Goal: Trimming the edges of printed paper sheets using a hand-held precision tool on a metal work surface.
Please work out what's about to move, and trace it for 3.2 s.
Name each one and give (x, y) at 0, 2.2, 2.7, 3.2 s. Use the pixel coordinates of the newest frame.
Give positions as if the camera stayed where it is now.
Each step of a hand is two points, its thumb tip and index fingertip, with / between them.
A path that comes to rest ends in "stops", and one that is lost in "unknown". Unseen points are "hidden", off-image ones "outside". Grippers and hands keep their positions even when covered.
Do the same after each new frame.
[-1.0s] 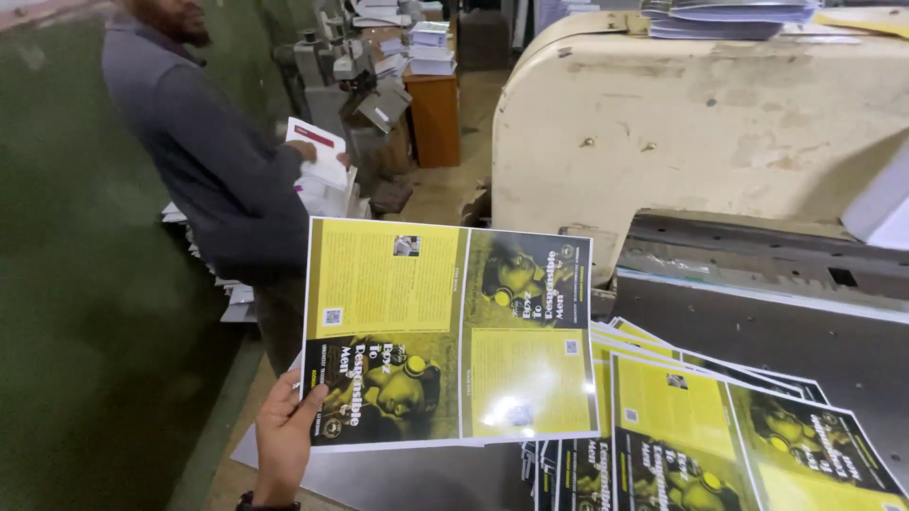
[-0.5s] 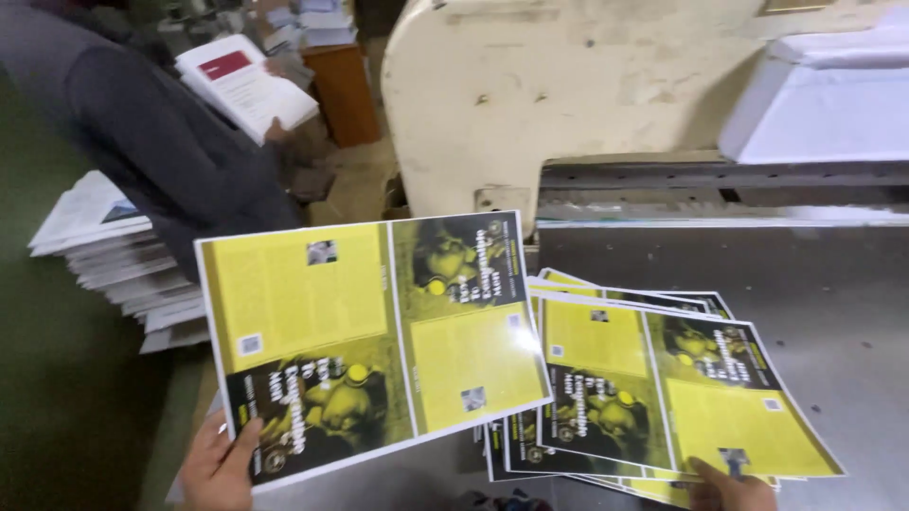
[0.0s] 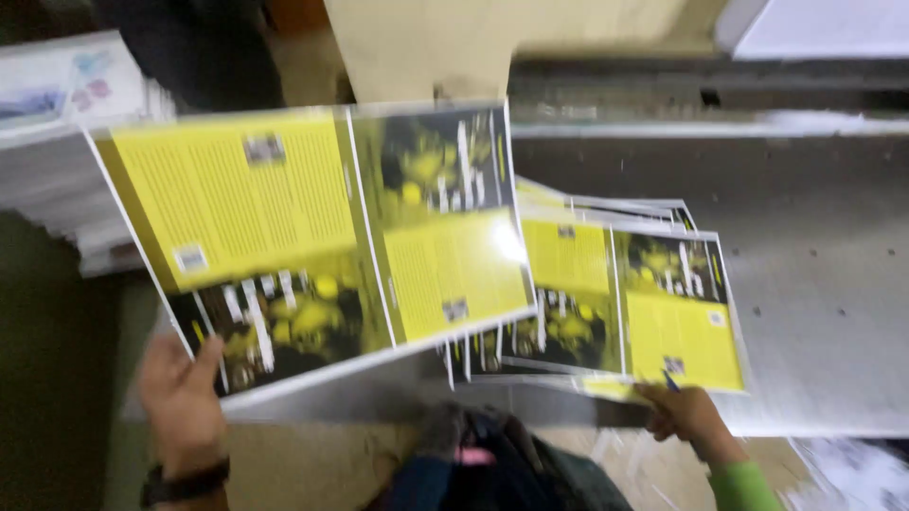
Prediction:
thin stack of yellow and black printed sheets with white backs: (341, 244) (223, 307) (250, 296) (239, 298)
left hand: (216, 340)/(204, 333) (150, 398)/(107, 415) (137, 399)/(128, 411) (135, 402)/(133, 400)

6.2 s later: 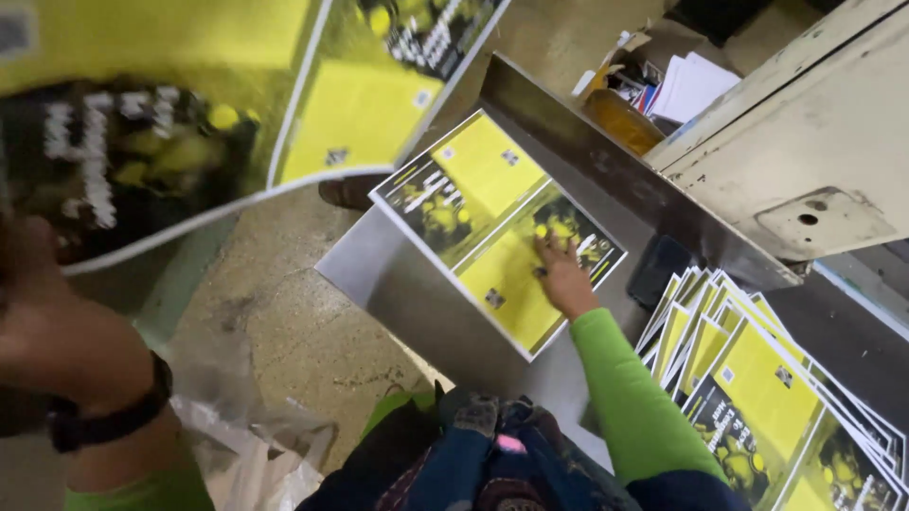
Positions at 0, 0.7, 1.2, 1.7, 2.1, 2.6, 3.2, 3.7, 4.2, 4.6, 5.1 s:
thin stack of yellow and black printed sheets with white backs: (394, 147) (510, 172) (431, 275) (391, 269) (402, 260) (485, 232) (494, 224) (494, 224) (494, 224) (476, 234) (477, 222)
single yellow and black printed sheet with white back: (500, 231) (519, 269) (530, 201) (518, 211) (512, 214) (703, 196) (515, 239) (478, 239) (483, 240) (473, 238) (473, 234)
blue utility knife: (551, 273) (587, 294) (603, 296) hidden hidden hidden (457, 321) (459, 301) (575, 293) (597, 271) (602, 266)
right hand: (536, 272)/(538, 235) (604, 244)/(579, 250) (580, 303)/(582, 291) (571, 275)/(610, 253) (600, 257)/(637, 218) (859, 210)/(900, 222) (438, 324)/(448, 316) (458, 315)/(454, 283) (554, 297)/(564, 280) (565, 286)/(595, 268) (576, 283)/(597, 273)

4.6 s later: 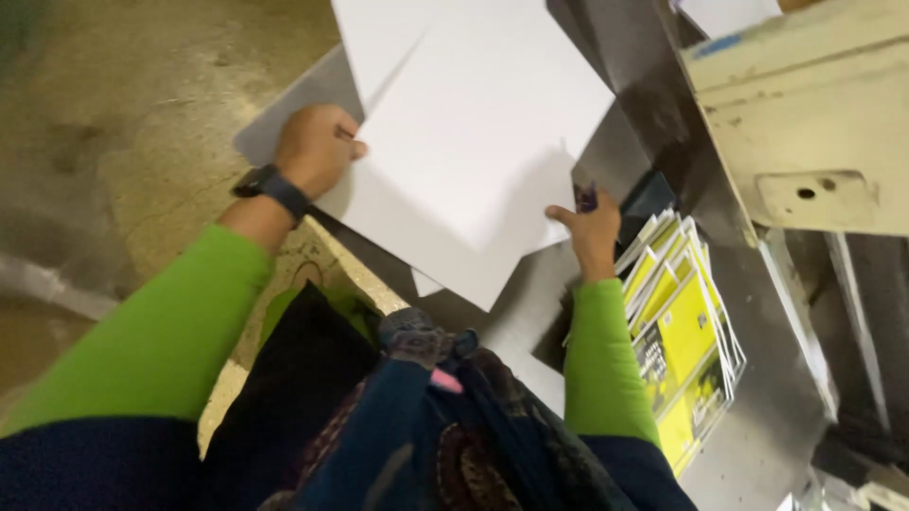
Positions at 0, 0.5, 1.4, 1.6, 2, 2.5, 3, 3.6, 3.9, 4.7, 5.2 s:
thin stack of yellow and black printed sheets with white backs: (454, 121) (459, 104) (515, 125) stops
single yellow and black printed sheet with white back: (466, 135) (473, 133) (466, 139) (465, 134) (465, 134) (453, 125) (451, 122) (452, 121) (451, 122) (459, 125) (461, 127)
blue utility knife: (585, 200) (589, 194) (385, 216) (364, 201) (400, 184) (339, 214) stops
left hand: (364, 151)/(357, 135) (361, 159)/(349, 140) (360, 172)/(332, 132) (352, 153)/(327, 126) (310, 232)/(322, 207) (302, 230)/(310, 210) (297, 229)/(305, 211) (302, 226)/(310, 209) (301, 225)/(307, 209) (310, 182)/(272, 130) (313, 184)/(276, 131)
right hand: (547, 210)/(582, 195) (557, 207)/(580, 199) (381, 225)/(377, 201) (361, 215)/(364, 195) (397, 190)/(394, 178) (341, 224)/(332, 203) (342, 222)/(330, 205) (339, 221)/(328, 207) stops

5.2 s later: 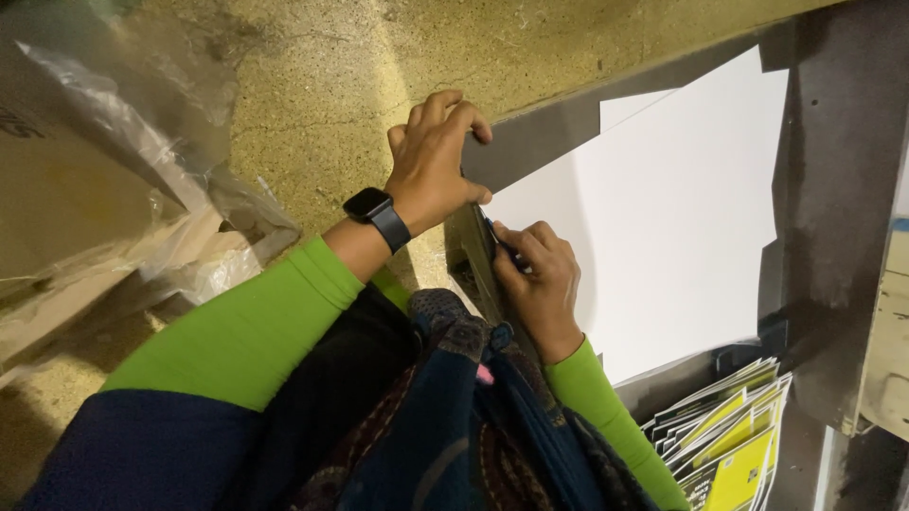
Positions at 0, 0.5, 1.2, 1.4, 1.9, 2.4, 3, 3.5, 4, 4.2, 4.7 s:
single yellow and black printed sheet with white back: (641, 204) (642, 202) (643, 202) (643, 201) (637, 199) (633, 196) (629, 205) (626, 204) (618, 194) (619, 191) (597, 257)
blue utility knife: (507, 246) (515, 263) (530, 297) (536, 308) (545, 333) (557, 359) (575, 391) (583, 401) (588, 412) (592, 413) (556, 393)
left hand: (485, 200)/(484, 141) (471, 193)/(513, 203) (478, 193)/(512, 201) (489, 191)/(513, 200) (498, 191)/(512, 196) (496, 186)/(513, 190) (492, 178)/(506, 188) (501, 191)/(514, 204) (556, 323)/(602, 261) (557, 324)/(600, 262) (518, 345)/(538, 316)
right hand: (502, 245)/(496, 232) (509, 264)/(505, 251) (525, 299)/(523, 289) (531, 310)/(527, 296) (540, 335)/(538, 321) (551, 360)/(550, 352) (566, 390)/(566, 380) (574, 398)/(575, 392) (579, 408)/(579, 400) (587, 416)/(587, 398) (546, 386)/(552, 367)

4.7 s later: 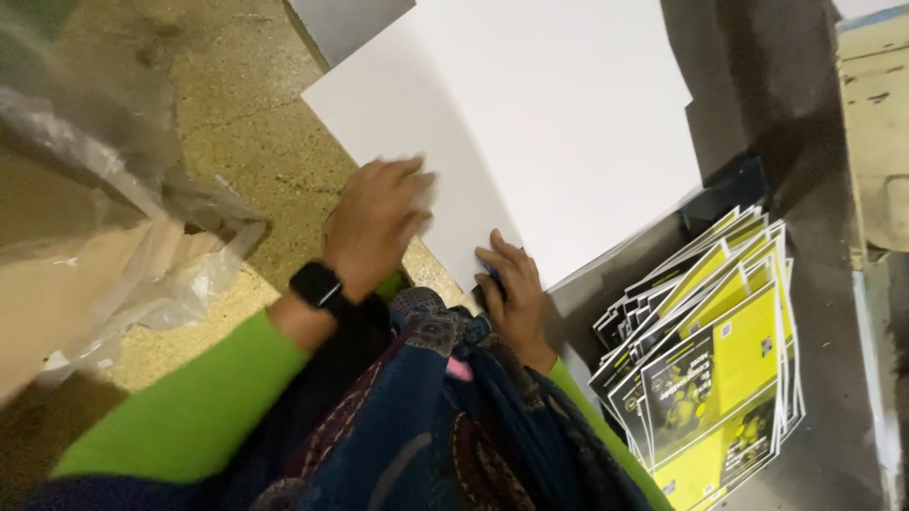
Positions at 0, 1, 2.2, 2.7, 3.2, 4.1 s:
single yellow and black printed sheet with white back: (497, 114) (509, 105) (511, 101) (514, 99) (512, 102) (452, 16)
blue utility knife: (491, 277) (489, 272) (488, 275) (492, 278) (490, 278) (532, 272)
left hand: (425, 223)/(436, 183) (429, 226)/(420, 227) (330, 135)/(328, 140) (188, 80)/(142, 72) (225, 132)/(186, 54) (279, 138)/(263, 107)
right hand: (480, 271)/(481, 249) (469, 272)/(472, 243) (468, 273)/(469, 245) (471, 276)/(472, 246) (470, 274)/(472, 244) (523, 281)/(536, 247)

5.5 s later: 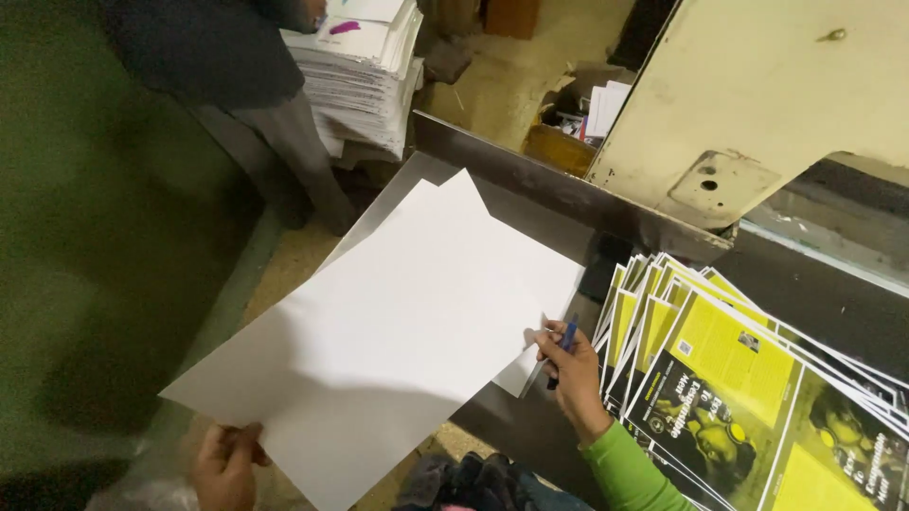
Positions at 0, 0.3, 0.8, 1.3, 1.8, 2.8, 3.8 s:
single yellow and black printed sheet with white back: (372, 348) (372, 354) (326, 383) (335, 407) (360, 380) (341, 375) (339, 365)
blue utility knife: (567, 341) (571, 337) (483, 389) (472, 436) (426, 342) (423, 339) (485, 355)
left hand: (253, 427)/(254, 430) (243, 433)/(247, 440) (198, 406)/(154, 380) (403, 376)/(395, 347) (404, 385)/(405, 354) (397, 385)/(403, 351) (264, 369)/(272, 371)
right hand: (541, 338)/(545, 326) (539, 342)/(549, 319) (464, 407)/(477, 410) (453, 451)/(466, 437) (436, 346)/(428, 335) (431, 340)/(424, 341) (489, 365)/(487, 362)

